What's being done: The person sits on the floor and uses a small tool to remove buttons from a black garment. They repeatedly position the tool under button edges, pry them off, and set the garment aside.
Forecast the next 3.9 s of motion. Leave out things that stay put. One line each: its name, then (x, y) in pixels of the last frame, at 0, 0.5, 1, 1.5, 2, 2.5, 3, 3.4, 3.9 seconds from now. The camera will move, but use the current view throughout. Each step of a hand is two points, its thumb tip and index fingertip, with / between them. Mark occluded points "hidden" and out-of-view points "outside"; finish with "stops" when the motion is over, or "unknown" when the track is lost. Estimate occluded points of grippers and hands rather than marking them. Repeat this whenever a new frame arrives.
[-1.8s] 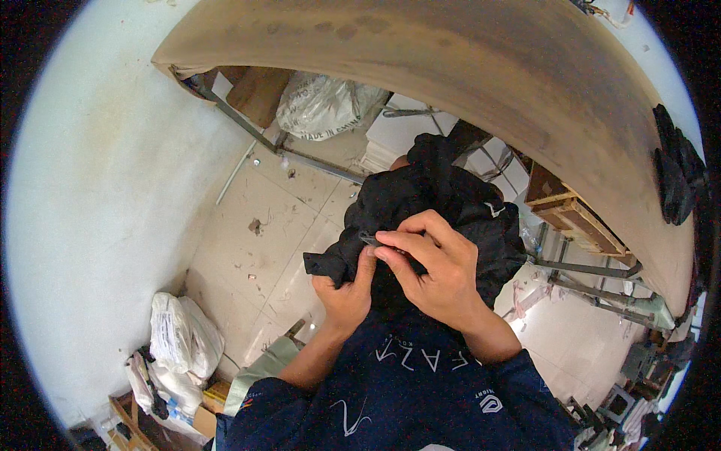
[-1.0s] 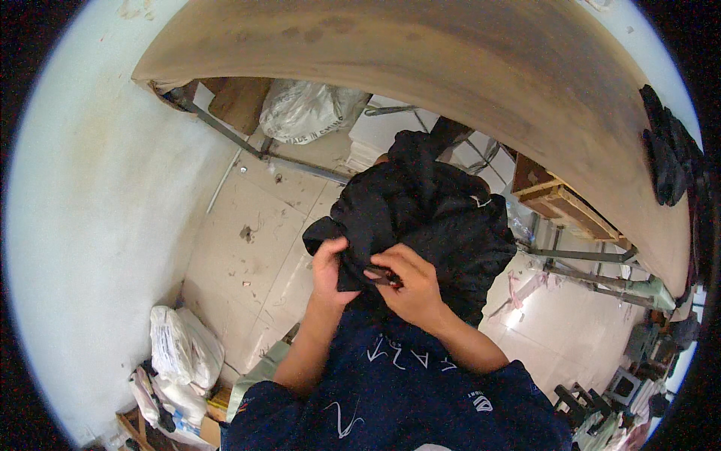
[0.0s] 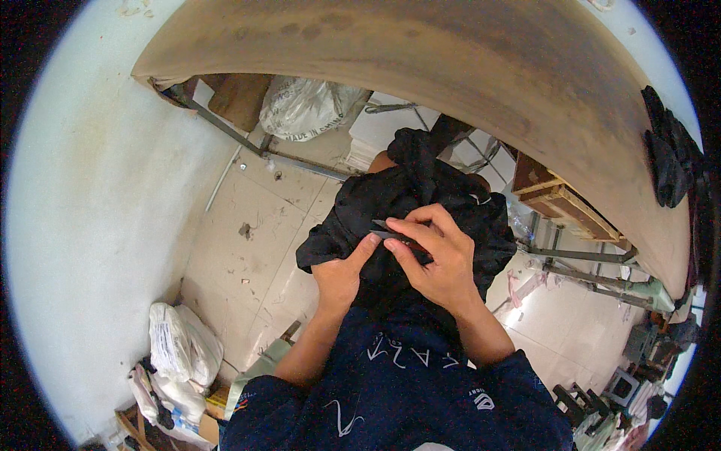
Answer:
black shirt: (408, 209) (405, 208) (405, 204) (407, 222) (411, 228) (411, 224) (415, 219) (415, 216) (419, 221)
red-handled thread snips: (399, 236) (394, 237) (400, 232) (472, 206) (457, 253) (426, 275) (451, 266) (439, 248) (457, 235)
left hand: (374, 235)/(370, 223) (378, 236)/(373, 223) (380, 242)/(377, 229) (358, 232)/(346, 217) (309, 255)/(344, 230) (360, 244)/(354, 218) (388, 249)/(377, 225) (392, 255)/(378, 229) (384, 328)/(384, 309)
right hand: (391, 243)/(395, 223) (391, 241)/(394, 229) (373, 244)/(386, 224) (451, 207)/(446, 210) (432, 253)/(444, 246) (422, 267)/(425, 262) (423, 278)/(438, 247) (418, 244)/(426, 235) (434, 239)/(433, 242)

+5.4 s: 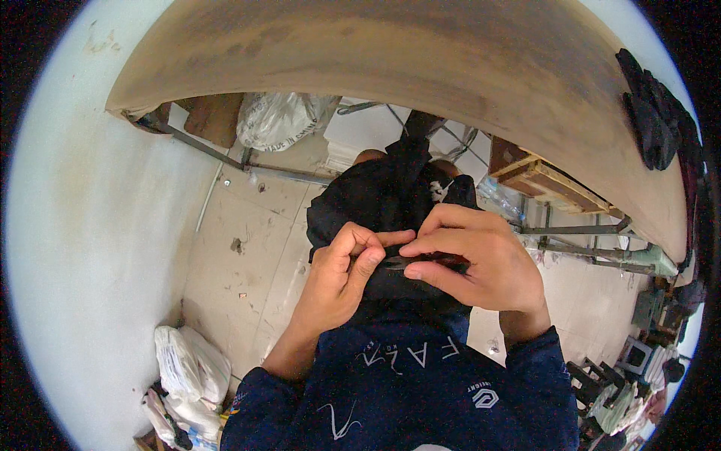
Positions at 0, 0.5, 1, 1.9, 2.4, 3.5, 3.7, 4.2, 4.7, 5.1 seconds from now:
black shirt: (392, 220) (386, 219) (387, 220) (389, 227) (389, 227) (389, 227) (389, 227) (391, 228) (392, 235) (384, 231)
red-handled thread snips: (426, 262) (428, 256) (427, 258) (447, 243) (451, 269) (473, 205) (487, 226) (401, 241) (494, 209) (429, 217)
left hand: (380, 246)/(376, 250) (384, 249)/(377, 252) (380, 249)/(374, 251) (365, 236)/(361, 237) (340, 217)/(347, 216) (224, 224)/(231, 232) (240, 246)/(218, 227) (350, 278)/(347, 267) (279, 260)/(275, 278) (270, 253)/(261, 266)
right hand: (415, 277)/(416, 253) (417, 272)/(416, 251) (412, 270)/(415, 255) (430, 252)/(428, 235) (435, 286)/(434, 262) (449, 211)/(457, 193) (460, 227)/(470, 216) (390, 265)/(392, 229) (465, 196)/(472, 190) (405, 226)/(406, 221)

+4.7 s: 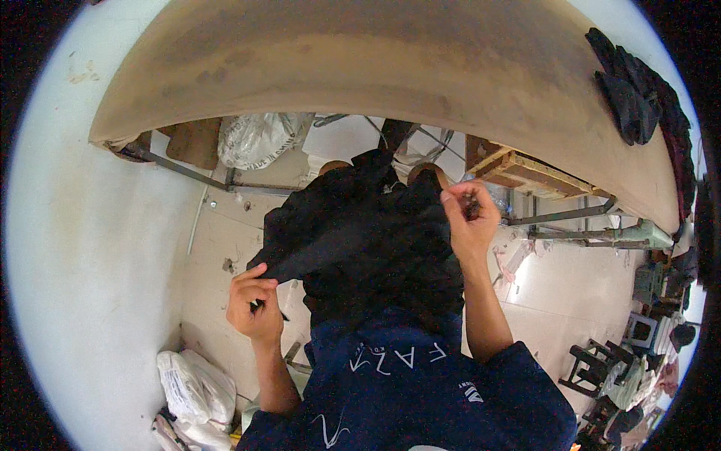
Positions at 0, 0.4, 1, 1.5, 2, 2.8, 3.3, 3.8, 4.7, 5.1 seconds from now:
black shirt: (366, 242) (361, 238) (380, 231) (380, 237) (399, 227) (373, 236) (392, 230) (372, 233) (376, 227) (379, 228)
red-handled thread snips: (471, 206) (408, 221) (498, 218) (511, 217) (496, 212) (440, 217) (512, 199) (517, 205) (449, 227) (446, 226)
left hand: (264, 276)/(261, 293) (255, 269)/(246, 282) (269, 260)/(264, 248) (244, 258)/(222, 257) (282, 244)/(262, 212) (353, 216)/(373, 227) (315, 243)/(310, 233) (271, 215)/(282, 225) (399, 244)/(392, 229) (377, 224)/(374, 218)
right hand: (440, 196)/(447, 189) (385, 231)/(386, 226) (486, 216)/(470, 193) (499, 224)/(485, 198) (472, 214)/(474, 201) (402, 232)/(403, 221) (495, 186)/(498, 195) (503, 196)/(509, 207) (413, 239)/(412, 229) (418, 229)/(431, 195)

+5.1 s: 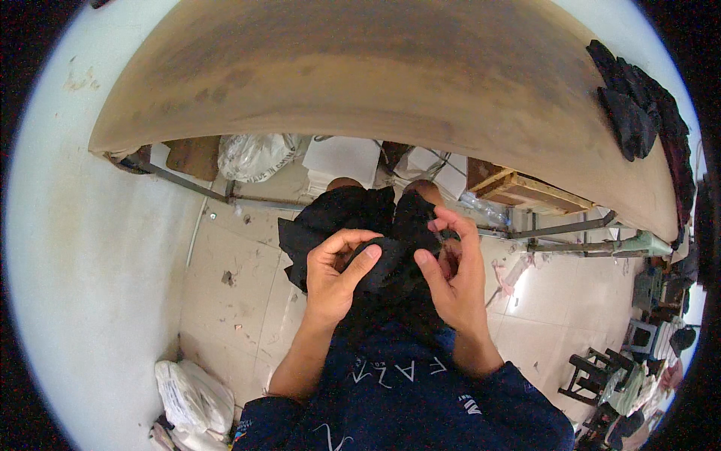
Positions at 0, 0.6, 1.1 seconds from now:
red-handled thread snips: (446, 250) (416, 260) (415, 261)
right hand: (418, 253)/(431, 219) (402, 259)/(404, 243) (395, 266)/(406, 240)

